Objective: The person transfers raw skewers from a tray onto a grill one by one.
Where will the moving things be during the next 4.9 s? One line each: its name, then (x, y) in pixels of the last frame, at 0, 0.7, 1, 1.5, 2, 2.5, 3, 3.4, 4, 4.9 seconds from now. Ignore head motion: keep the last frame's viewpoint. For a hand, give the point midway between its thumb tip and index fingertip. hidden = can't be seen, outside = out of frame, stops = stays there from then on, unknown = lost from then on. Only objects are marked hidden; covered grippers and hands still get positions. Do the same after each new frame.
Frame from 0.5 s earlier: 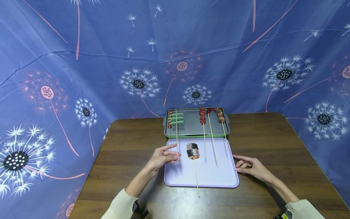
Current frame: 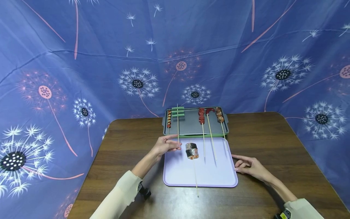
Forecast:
silver-skinned fish skewer: (192, 151) (192, 151) (192, 151) (192, 151) (192, 151) (192, 151) (192, 150) (191, 150) (193, 149) (193, 131)
left hand: (182, 141) (183, 142) (182, 143) (179, 154) (189, 178) (200, 187) (200, 187) (199, 185) (198, 188) (198, 166)

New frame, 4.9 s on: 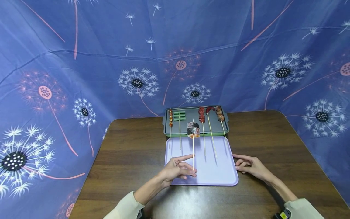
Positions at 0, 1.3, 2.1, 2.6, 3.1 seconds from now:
silver-skinned fish skewer: (193, 130) (193, 115) stops
left hand: (199, 165) (199, 139) (197, 137) (198, 140) (195, 143)

